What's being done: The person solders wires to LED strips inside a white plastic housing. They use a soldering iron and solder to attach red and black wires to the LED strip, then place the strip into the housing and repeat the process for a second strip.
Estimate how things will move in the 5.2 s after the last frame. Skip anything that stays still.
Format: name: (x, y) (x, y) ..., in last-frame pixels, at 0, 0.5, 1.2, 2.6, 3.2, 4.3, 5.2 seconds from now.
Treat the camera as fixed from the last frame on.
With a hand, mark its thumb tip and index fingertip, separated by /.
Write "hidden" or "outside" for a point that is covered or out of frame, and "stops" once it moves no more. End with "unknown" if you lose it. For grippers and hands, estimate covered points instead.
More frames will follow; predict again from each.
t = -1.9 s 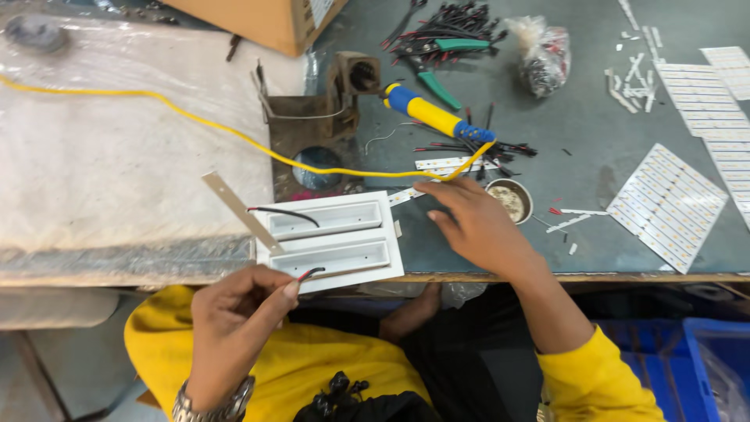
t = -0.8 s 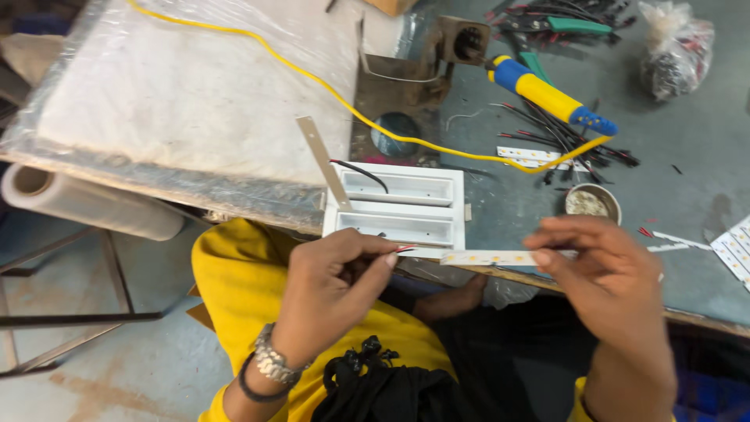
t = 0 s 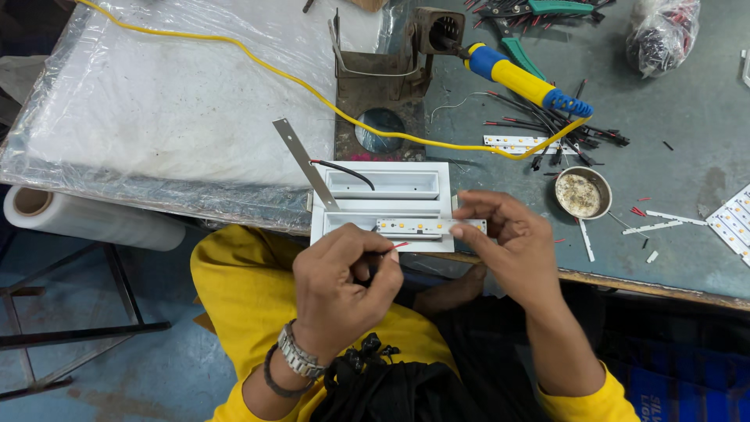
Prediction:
white LED strip: (429, 227) (413, 218) (419, 234) (424, 229) (422, 227) (435, 224) (436, 217)
black cable with red and black wire ends: (395, 246) (359, 226) (367, 222) (373, 223) (370, 218) (379, 216) hidden
left hand: (392, 253)/(385, 250) (361, 245)/(357, 243) (392, 263)/(390, 254) (406, 254)/(394, 255) (401, 253)/(395, 249) (406, 260)/(402, 247) (398, 245)/(398, 242)
right hand: (457, 231)/(464, 197) (441, 204)/(439, 165) (430, 232)/(429, 199) (439, 228)/(443, 216) (437, 227)/(440, 213) (467, 224)/(478, 208) (497, 95)/(557, 29)

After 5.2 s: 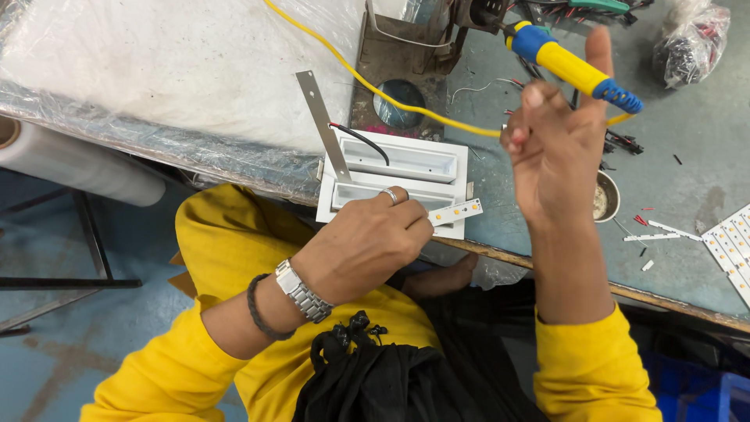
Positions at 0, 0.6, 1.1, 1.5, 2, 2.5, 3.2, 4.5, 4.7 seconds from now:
yellow and blue soldering iron: (553, 56) (616, 27) (715, 197) (642, 294) (613, 298) (621, 310) (601, 329) (691, 132) (633, 150)
left hand: (407, 240)/(408, 236) (405, 242)/(403, 234) (406, 246)/(404, 236) (409, 245)/(404, 237) (407, 245)/(404, 237) (406, 246)/(403, 238) (409, 249)/(405, 242) (404, 255)/(401, 250) (407, 257)/(404, 251)
right hand: (528, 101)/(596, 43) (597, 19)/(588, 5) (733, 225)/(692, 215) (635, 289)/(655, 278) (579, 298)/(578, 269) (580, 303)/(584, 279) (555, 321)/(553, 298) (711, 139)/(691, 162) (658, 146)/(648, 167)

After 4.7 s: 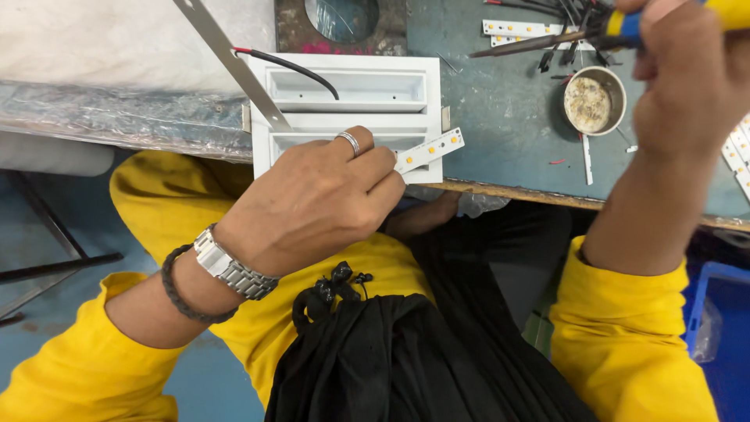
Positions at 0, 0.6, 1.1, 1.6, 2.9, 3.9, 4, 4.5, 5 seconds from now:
white LED strip: (424, 154) (424, 153) (422, 151) (419, 150) (415, 149) (412, 147) (413, 147) (411, 137) (402, 122)
yellow and blue soldering iron: (639, 25) (619, 44) (613, 31) (656, 27) (604, 169) (605, 194) (598, 197) (639, 133) (658, 34)
left hand: (373, 197)/(368, 192) (369, 200)/(365, 192) (369, 195)/(361, 185) (369, 189)/(362, 182) (364, 195)/(362, 185) (360, 192)/(358, 183) (362, 192)/(357, 183) (365, 179)/(358, 172) (362, 162)/(352, 149)
right hand: (662, 18)/(647, 48) (605, 41)/(620, 32) (609, 29)/(606, 39) (663, 16)/(637, 35) (583, 168)/(560, 151) (579, 192)/(574, 187) (566, 194)/(550, 172) (643, 128)/(633, 109) (708, 30)/(639, 47)

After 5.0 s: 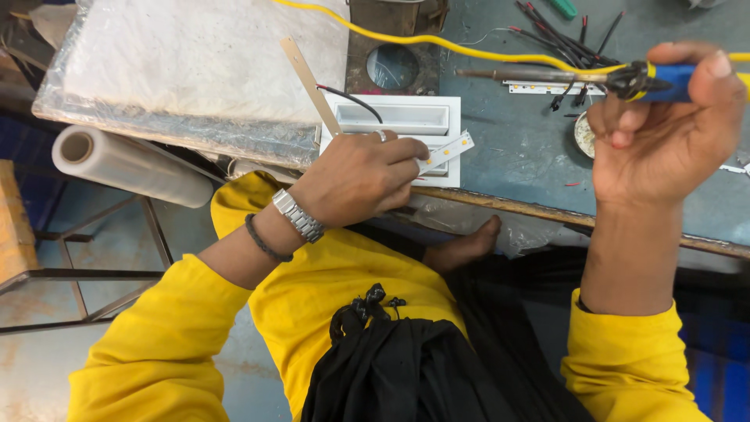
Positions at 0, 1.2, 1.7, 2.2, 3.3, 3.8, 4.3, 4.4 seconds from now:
white LED strip: (442, 154) (434, 162) (431, 165) (436, 167) (443, 175) stops
yellow and blue soldering iron: (668, 82) (668, 164) (666, 159) (651, 160) (691, 145) (682, 177) (619, 209) (614, 212)
left hand: (406, 185)/(399, 174) (409, 201)/(402, 193) (404, 205)/(400, 197) (407, 200)/(414, 184) (415, 201)/(425, 174) stops
right hand: (715, 77)/(652, 93) (677, 164)/(648, 163) (677, 156)/(649, 161) (660, 157)/(632, 159) (710, 167)/(671, 156) (706, 178)/(666, 177) (583, 216)/(578, 193) (579, 219)/(572, 195)

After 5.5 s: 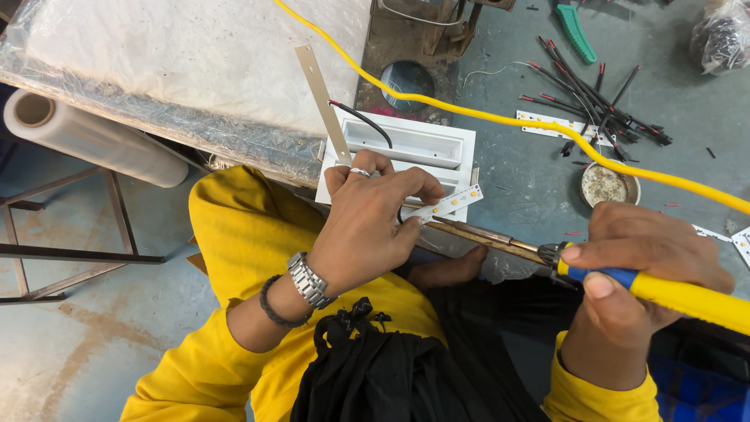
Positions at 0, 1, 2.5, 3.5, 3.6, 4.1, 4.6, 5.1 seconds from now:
white LED strip: (449, 204) (449, 212) (424, 192) (425, 183) stops
yellow and blue soldering iron: (627, 280) (510, 201) (477, 161) (660, 181) (673, 192) (597, 220) (582, 219) (573, 232)
black cable with red and black wire ends: (400, 216) (404, 216) (383, 180) (384, 172) stops
left hand: (411, 224)/(433, 199) (420, 229)/(436, 205) (397, 224)/(387, 219) (391, 221)/(385, 206) (392, 220)/(386, 208) (393, 218)/(386, 210) (392, 212)/(392, 199) (390, 212)/(392, 197)
right hand: (586, 278)/(582, 248) (471, 223)/(483, 193) (441, 196)/(452, 145) (699, 194)/(649, 170) (719, 202)/(659, 187) (597, 205)/(582, 207) (559, 199)/(560, 197) (538, 215)/(537, 203)

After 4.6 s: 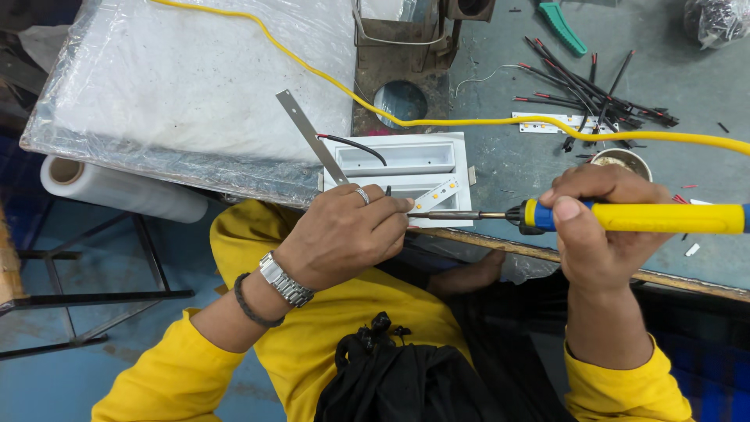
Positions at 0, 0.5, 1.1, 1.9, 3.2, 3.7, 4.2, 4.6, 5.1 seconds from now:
white LED strip: (432, 197) (430, 197) (429, 195) (428, 193) (424, 186) (422, 184) (425, 191) (438, 192) (438, 191)
yellow and blue soldering iron: (588, 217) (578, 233) (573, 230) (579, 226) (552, 222) (665, 163) (670, 179) (616, 220) (592, 221)
black cable with red and black wire ends: (388, 191) (386, 191) (384, 190) (383, 188) (379, 177) (377, 172) (382, 179) (390, 182) (390, 181)
left hand: (399, 228)/(398, 216) (397, 228)/(398, 213) (394, 227)/(397, 212) (394, 227)/(397, 212) (390, 219)/(392, 200) (389, 214)/(389, 197) (395, 219)/(393, 206) (402, 223)/(403, 208) (405, 221)/(403, 206)
right hand: (562, 200)/(564, 197) (540, 220)/(539, 206) (535, 217)/(537, 207) (544, 212)/(544, 201) (513, 206)/(518, 203) (673, 173)/(625, 140) (663, 165)/(626, 162) (582, 213)/(618, 191) (554, 212)/(558, 209)

